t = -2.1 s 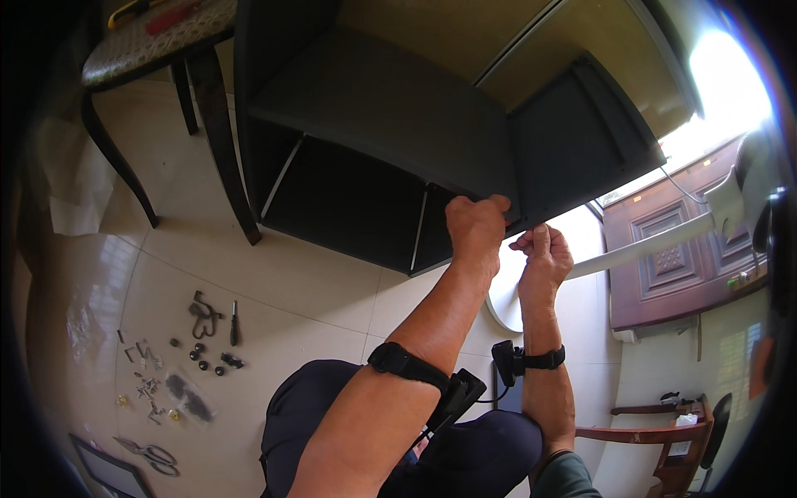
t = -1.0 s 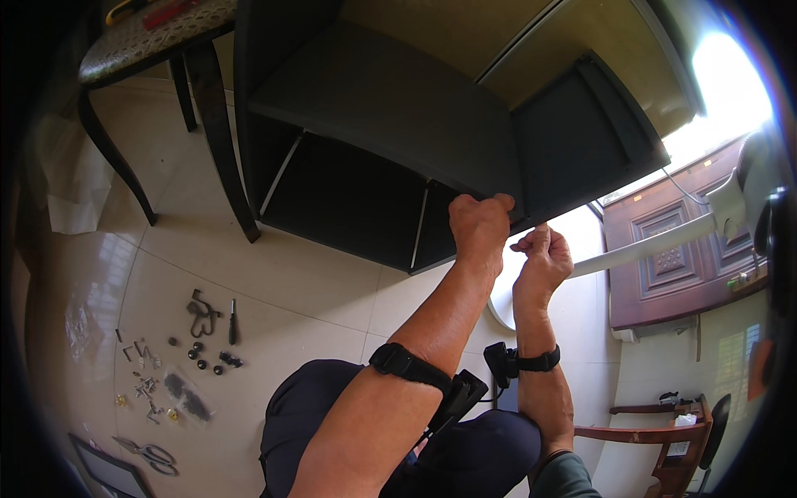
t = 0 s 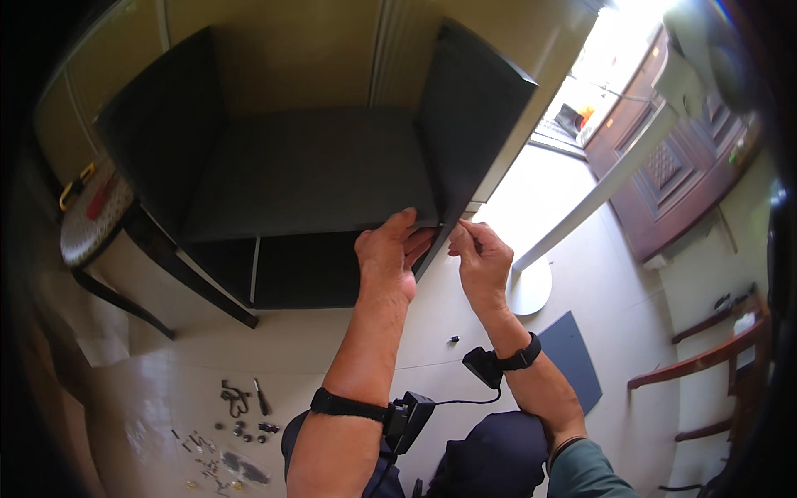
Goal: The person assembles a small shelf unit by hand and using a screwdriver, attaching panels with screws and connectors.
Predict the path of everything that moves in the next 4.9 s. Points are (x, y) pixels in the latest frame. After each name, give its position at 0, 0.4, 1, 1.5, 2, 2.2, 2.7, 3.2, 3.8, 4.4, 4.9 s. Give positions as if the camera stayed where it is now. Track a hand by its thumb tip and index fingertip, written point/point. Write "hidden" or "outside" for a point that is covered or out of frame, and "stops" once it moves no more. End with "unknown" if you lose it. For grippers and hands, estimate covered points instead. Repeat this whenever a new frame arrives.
left hand: (404, 209)/(409, 211) (397, 218)/(401, 216) (396, 221)/(395, 217) (396, 221)/(395, 218) (403, 221)/(401, 217) (399, 223)/(399, 219) (397, 222)/(398, 219) (401, 223)/(399, 218) (427, 207)/(430, 207) (418, 204)/(424, 198) (414, 205)/(420, 200)
right hand: (453, 230)/(451, 225) (446, 233)/(446, 229) (445, 233)/(445, 228) (441, 227)/(442, 229) (445, 212)/(443, 232) (441, 205)/(441, 245) (446, 221)/(441, 232) (446, 214)/(442, 246) (484, 210)/(474, 230) (472, 195)/(471, 209) (441, 190)/(446, 197)

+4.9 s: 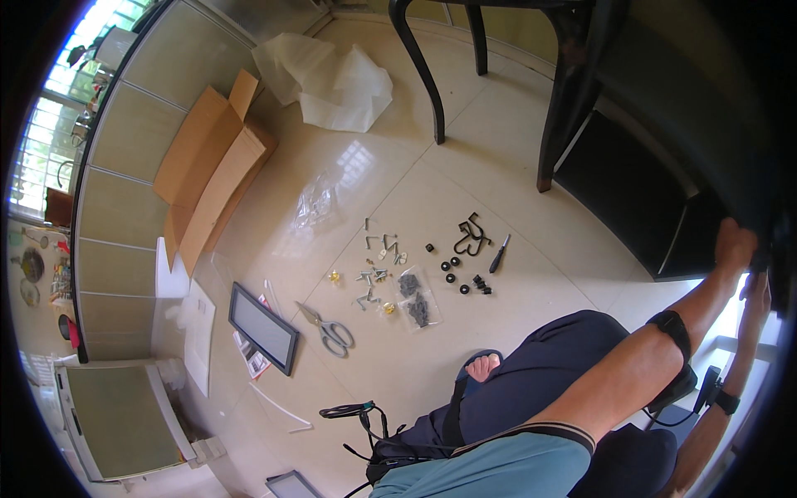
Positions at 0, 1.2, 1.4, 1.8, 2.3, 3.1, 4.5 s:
left hand: (744, 232)/(746, 231) (745, 230)/(746, 231) (761, 249)/(761, 248) (742, 239)/(739, 234) (738, 232)/(733, 225) (731, 219)/(728, 216) (416, 309)/(417, 315)
right hand: (743, 233)/(740, 240) (728, 221)/(726, 231) (754, 254)/(747, 262) (758, 257)/(744, 279) (754, 266)/(733, 285) (750, 272)/(729, 289) (732, 282)/(721, 304)

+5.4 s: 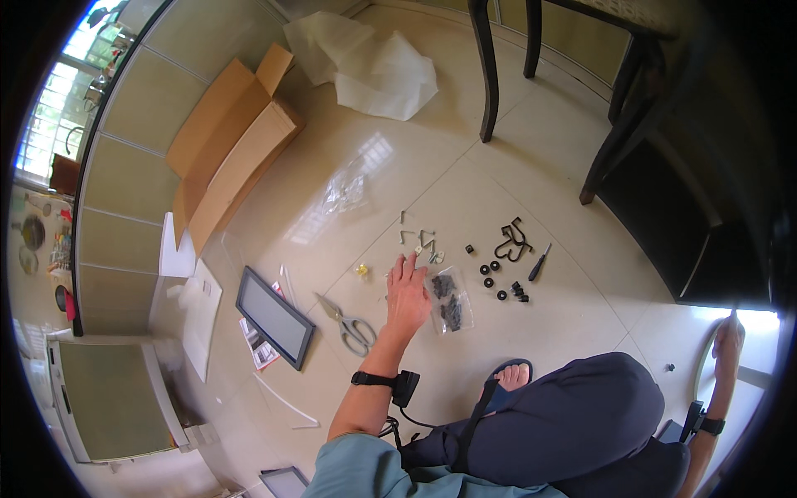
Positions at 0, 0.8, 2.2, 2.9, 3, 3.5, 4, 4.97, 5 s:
small black-handled screwdriver: (539, 264) (539, 264) (539, 264) (539, 264) (539, 264) (539, 264) (539, 264) (560, 258) (565, 256)
left hand: (419, 287)/(424, 274) (438, 302)/(443, 297) (402, 289)/(407, 273) (410, 271)/(408, 269) (412, 269)/(410, 268) (450, 289)/(449, 289) (498, 328)/(497, 323) (559, 260)/(554, 255) (563, 259)/(558, 253)
right hand: (734, 312)/(725, 332) (732, 314)/(723, 334) (733, 314)/(723, 334) (726, 307)/(714, 330) (727, 309)/(715, 332) (719, 307)/(707, 335) (699, 317)/(692, 333) (719, 320)/(706, 350) (718, 320)/(705, 350)

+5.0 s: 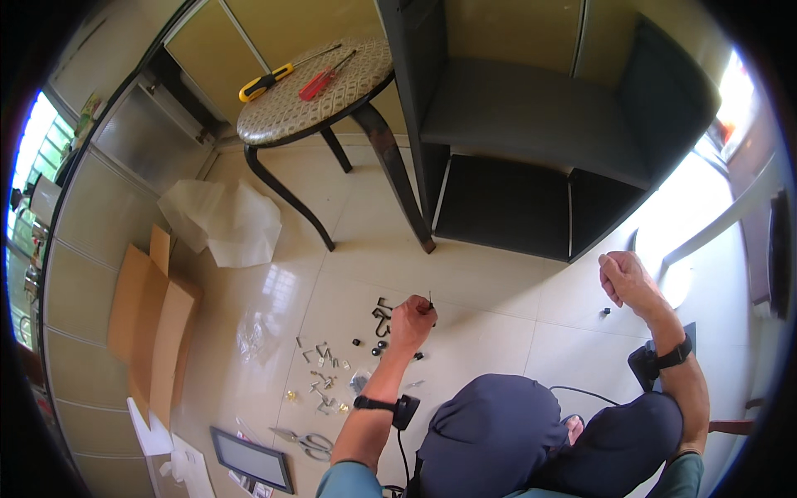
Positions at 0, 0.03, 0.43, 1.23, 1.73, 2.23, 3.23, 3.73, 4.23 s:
small black-handled screwdriver: (431, 309) (432, 306) (495, 222) (689, 245) (688, 251) (680, 207) (674, 204) stops
left hand: (432, 311)/(428, 308) (433, 308)/(428, 305) (484, 228)/(477, 216) (652, 234)/(642, 236) (627, 167)/(625, 183) (617, 165)/(617, 178) stops
right hand: (602, 255)/(608, 287) (600, 256)/(606, 287) (550, 270)/(540, 221) (683, 247)/(677, 249) (675, 246)/(672, 244) (675, 204)/(669, 202) (668, 203)/(664, 200) stops

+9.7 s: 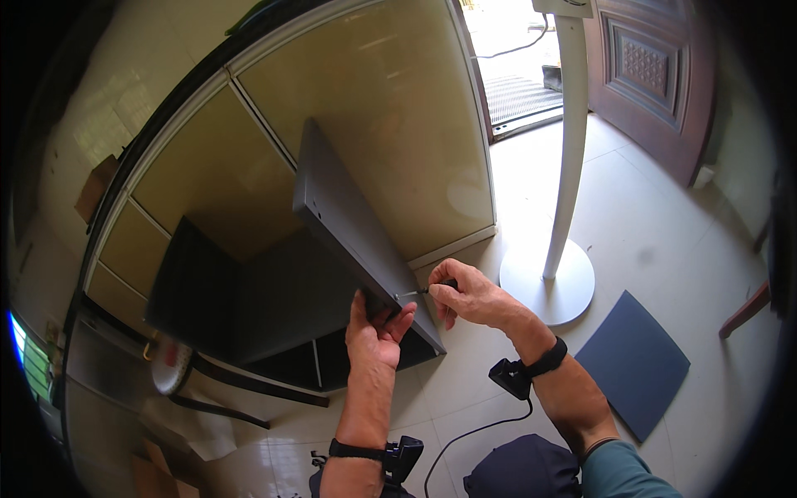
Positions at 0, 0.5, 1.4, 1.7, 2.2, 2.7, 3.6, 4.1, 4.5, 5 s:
right hand: (431, 280)/(436, 292) (429, 280)/(437, 297) (427, 275)/(435, 294) (424, 291)/(440, 295) (422, 293)/(439, 299) (421, 294)/(431, 291) (411, 294)/(423, 300) (417, 294)/(420, 290) stops

